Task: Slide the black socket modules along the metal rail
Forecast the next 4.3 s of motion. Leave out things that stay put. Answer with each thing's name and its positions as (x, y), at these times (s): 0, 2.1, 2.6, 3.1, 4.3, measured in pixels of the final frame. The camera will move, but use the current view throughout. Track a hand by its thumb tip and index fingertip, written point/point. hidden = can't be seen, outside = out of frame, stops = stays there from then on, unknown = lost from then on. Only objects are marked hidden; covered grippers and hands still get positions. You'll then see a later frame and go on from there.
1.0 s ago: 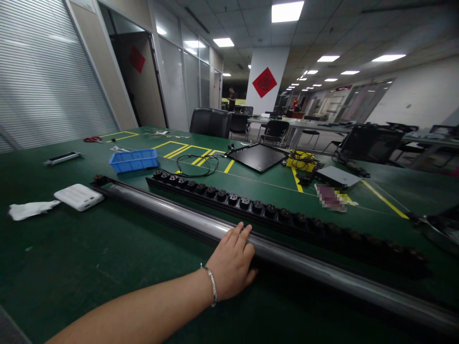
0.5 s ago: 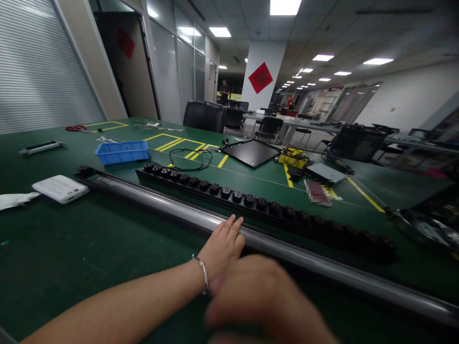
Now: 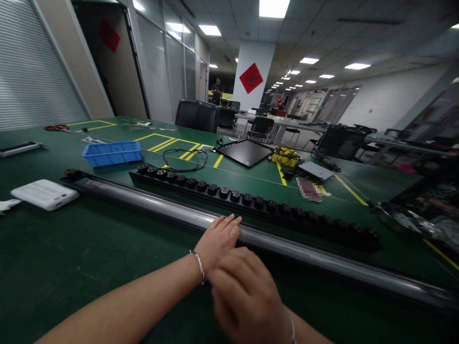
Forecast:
black socket module: (72, 176) (88, 181) (96, 184) (105, 187) (230, 230)
left hand: (241, 246)/(240, 235) (103, 178)/(86, 184) unknown
right hand: (217, 283)/(207, 274) (229, 252)/(225, 229) (230, 252)/(226, 229) (230, 252)/(226, 229) (237, 249)/(232, 221)

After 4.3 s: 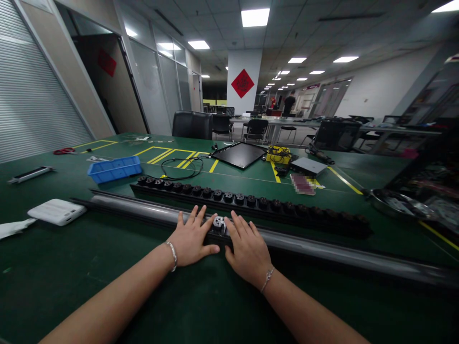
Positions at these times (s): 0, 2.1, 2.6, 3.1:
black socket module: (218, 226) (378, 258) (379, 259) (396, 263)
left hand: (219, 248)/(215, 216) (237, 245)/(239, 222) stops
right hand: (232, 245)/(225, 220) (360, 239)/(364, 255) (375, 251)/(368, 254) (395, 252)/(386, 254)

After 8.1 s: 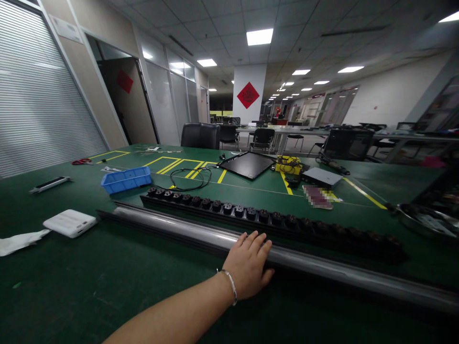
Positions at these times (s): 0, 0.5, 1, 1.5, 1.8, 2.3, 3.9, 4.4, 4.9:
black socket module: hidden hidden (335, 264) (286, 259) (275, 260) (225, 237) hidden hidden (130, 209)
left hand: (275, 272)/(273, 242) (276, 272)/(273, 241) (277, 273)/(275, 243) (276, 281)/(289, 254) (277, 278)/(281, 260) (227, 237)/(234, 235) unknown

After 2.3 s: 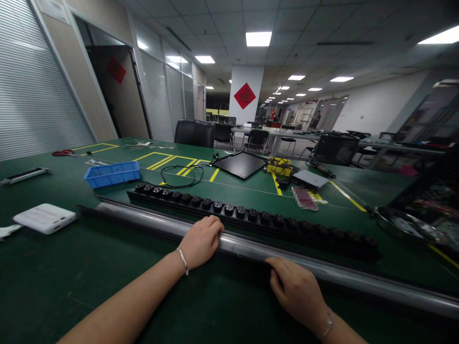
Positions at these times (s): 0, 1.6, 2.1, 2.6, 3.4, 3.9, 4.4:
black socket module: (212, 235) hidden hidden (113, 205) stops
black socket module: hidden hidden hidden hidden hidden outside (417, 289)
right hand: (277, 271)/(266, 262) (270, 268)/(267, 267) (269, 269)/(266, 267) (315, 255)/(305, 255) unknown

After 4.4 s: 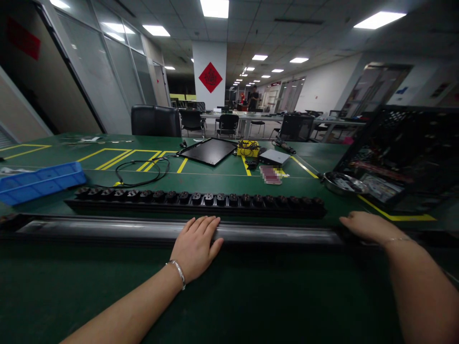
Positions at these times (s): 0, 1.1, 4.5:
black socket module: (349, 230) (226, 234) (60, 223)
right hand: (341, 217)/(350, 224) (241, 253)/(225, 234) (239, 252)/(233, 240)

